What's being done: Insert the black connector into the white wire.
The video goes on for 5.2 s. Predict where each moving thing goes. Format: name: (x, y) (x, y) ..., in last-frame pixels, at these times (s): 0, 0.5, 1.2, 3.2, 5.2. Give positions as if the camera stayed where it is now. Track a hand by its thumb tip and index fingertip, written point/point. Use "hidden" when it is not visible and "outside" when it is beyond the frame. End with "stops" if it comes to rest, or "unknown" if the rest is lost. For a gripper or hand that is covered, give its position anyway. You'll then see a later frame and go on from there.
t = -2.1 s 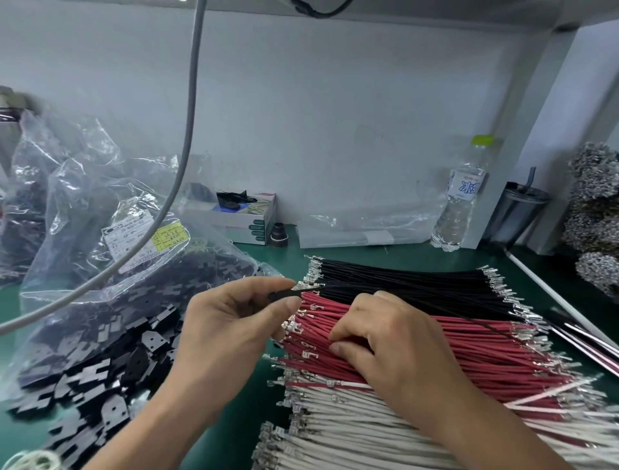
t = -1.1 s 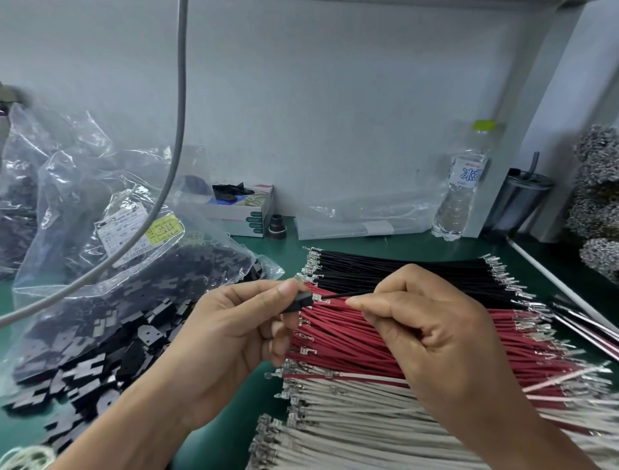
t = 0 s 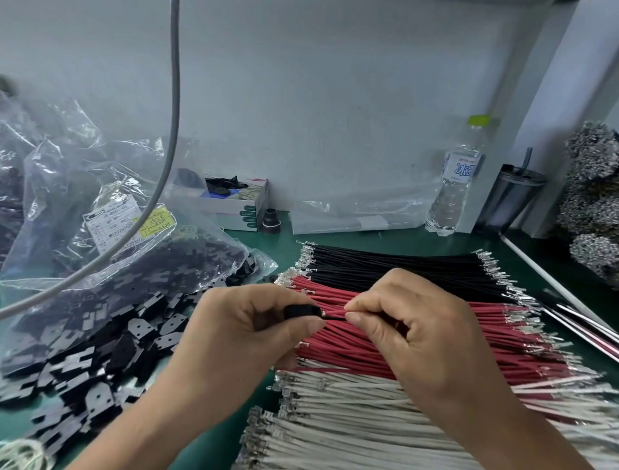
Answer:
black plastic connector: (302, 311) (306, 312) (304, 305) (314, 323) (415, 153)
black wire: (335, 319) (347, 321) hidden hidden (459, 181)
red wire: (335, 314) (347, 316) hidden hidden (460, 172)
white wire: hidden hidden (414, 332) (499, 353) (460, 166)
left hand: (317, 329)/(317, 309) (322, 323)/(322, 313) (318, 322)/(318, 302) (330, 337)/(344, 317) outside
right hand: (351, 311)/(347, 314) (364, 331)/(370, 328) (367, 322)/(359, 325) (369, 319)/(364, 326) (481, 169)/(474, 184)

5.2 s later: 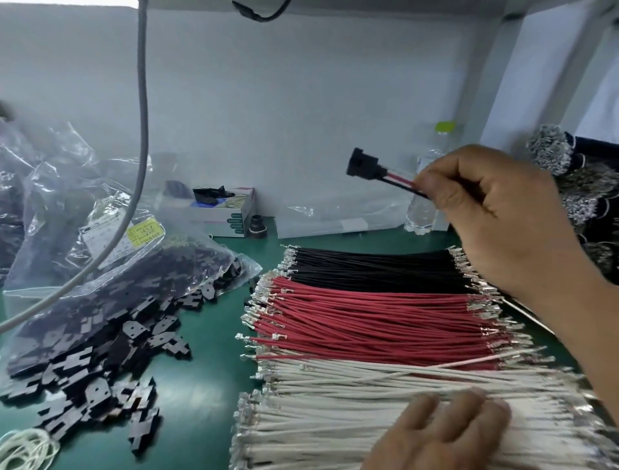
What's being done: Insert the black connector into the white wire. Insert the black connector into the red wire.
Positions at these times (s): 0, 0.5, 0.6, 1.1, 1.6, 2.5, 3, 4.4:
black plastic connector: (365, 165) (505, 192) hidden hidden hidden hidden hidden hidden
black plastic connector: hidden hidden hidden hidden hidden (275, 288) (287, 302) (260, 277)
red wire: (402, 180) (543, 205) hidden hidden hidden hidden hidden hidden
white wire: (402, 175) (544, 200) (536, 263) hidden hidden hidden hidden hidden
black wire: hidden hidden hidden hidden hidden (343, 275) (322, 300) (396, 282)
left hand: (489, 463)/(499, 444) (532, 451)/(517, 447) (511, 428)/(514, 436) (199, 273)/(213, 270) (212, 291)/(228, 281) (290, 305)/(296, 280) (299, 325)/(296, 300) (272, 287)/(273, 270)
right hand: (419, 177)/(414, 190) (573, 214)/(553, 209) (560, 273)/(541, 267) (462, 262)/(449, 251) (316, 263)/(311, 259) (361, 277)/(353, 278) (334, 297)/(326, 300) (308, 309)/(314, 315)

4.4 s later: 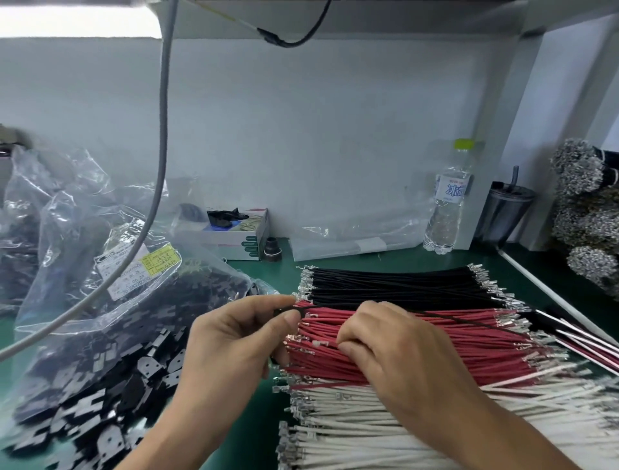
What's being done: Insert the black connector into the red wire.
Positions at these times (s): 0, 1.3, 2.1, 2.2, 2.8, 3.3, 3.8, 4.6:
black plastic connector: (284, 311) (321, 337) (298, 330) (298, 331) (303, 333) (300, 330) (302, 337) (303, 345)
black wire: (435, 316) hidden (393, 337) (393, 338) (364, 340) (339, 341) (340, 348) hidden
red wire: hidden (344, 334) (393, 332) (393, 333) hidden hidden hidden hidden
left hand: (298, 322)/(297, 303) (334, 362)/(338, 324) (309, 341)/(313, 321) (308, 343)/(310, 321) (314, 352)/(317, 328) (311, 351)/(315, 327) (312, 356)/(315, 330) (323, 354)/(320, 340)
right hand: (336, 344)/(342, 351) (354, 326)/(355, 344) (326, 422)/(333, 400) (330, 409)/(329, 387) (357, 331)/(352, 342) (365, 328)/(355, 331) (358, 332)/(355, 334) (358, 341)/(354, 343)

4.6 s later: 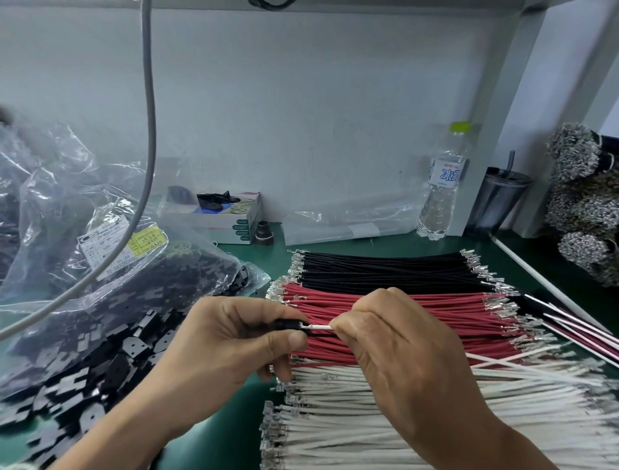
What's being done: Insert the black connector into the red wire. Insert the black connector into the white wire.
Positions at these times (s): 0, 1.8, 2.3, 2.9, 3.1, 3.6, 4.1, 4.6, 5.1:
black plastic connector: hidden (195, 347) (247, 280) (243, 282) (269, 279) (289, 310) (296, 327) stops
white wire: (320, 328) (598, 321) hidden hidden hidden hidden hidden hidden hidden
black wire: hidden hidden hidden (355, 175) (349, 248) (336, 305) (339, 317) (326, 321) (323, 321)
left hand: (308, 333)/(307, 320) (179, 363)/(183, 350) (243, 284)/(249, 275) (235, 286)/(255, 279) (264, 301)/(271, 278) (307, 336)/(297, 302) (306, 348)/(308, 325) (305, 340)/(309, 320) (306, 337)/(308, 317)
right hand: (344, 322)/(341, 323) outside/(612, 343) (346, 260)/(342, 249) (375, 176)/(373, 185) (374, 241)/(382, 258) (363, 306)/(353, 305) (361, 310)/(351, 315) (337, 319)/(337, 323) (333, 310)/(335, 320)

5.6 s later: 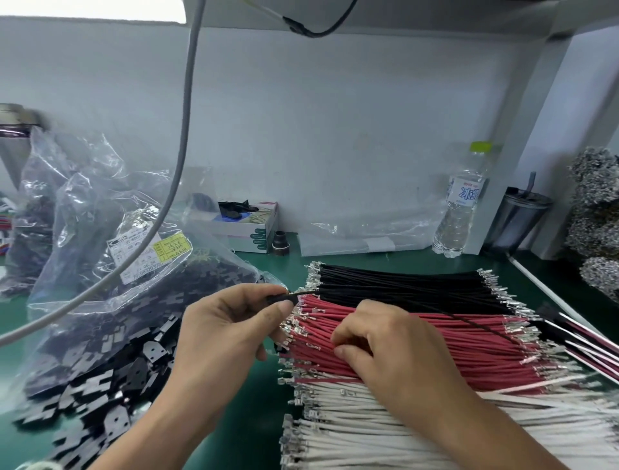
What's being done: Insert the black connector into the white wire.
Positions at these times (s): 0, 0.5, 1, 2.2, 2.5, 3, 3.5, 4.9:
black plastic connector: (281, 299) (273, 295) (286, 299) (302, 327) (310, 314) (317, 324) (302, 314) (318, 333)
black wire: (426, 306) (389, 287) (326, 299) hidden hidden (348, 330) (405, 321) (347, 343)
red wire: hidden hidden (328, 312) (328, 329) (335, 319) (348, 325) (405, 317) hidden
left hand: (291, 312)/(288, 295) (281, 304)/(279, 290) (278, 296)/(291, 296) (300, 314)/(317, 322) (321, 338)/(321, 306) (325, 340)/(320, 325) (314, 327)/(309, 314) (331, 350)/(333, 330)
right hand: (327, 340)/(329, 335) (331, 332)/(339, 333) (343, 322)/(329, 315) (356, 321)/(346, 317) (346, 323)/(339, 322) (359, 325)/(365, 325) outside/(368, 462) (359, 334)/(352, 334)

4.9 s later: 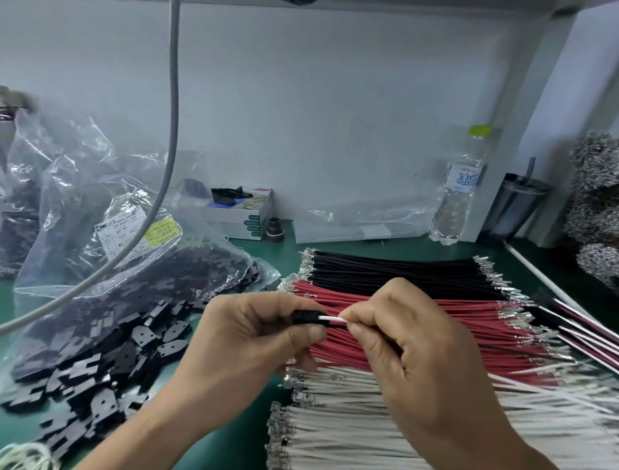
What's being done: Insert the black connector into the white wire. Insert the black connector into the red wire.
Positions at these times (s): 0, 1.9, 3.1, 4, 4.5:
black plastic connector: hidden (186, 338) (296, 305) (307, 326) (304, 327)
black wire: hidden hidden (342, 302) (347, 322) (332, 327)
left hand: (321, 334)/(323, 313) (170, 351)/(171, 333) (311, 326)/(313, 297) (323, 346)/(328, 322) (322, 344)/(330, 324)
right hand: (349, 317)/(342, 318) (548, 294)/(540, 287) (369, 302)/(352, 296) (359, 311)/(354, 314) (339, 323)/(340, 328)

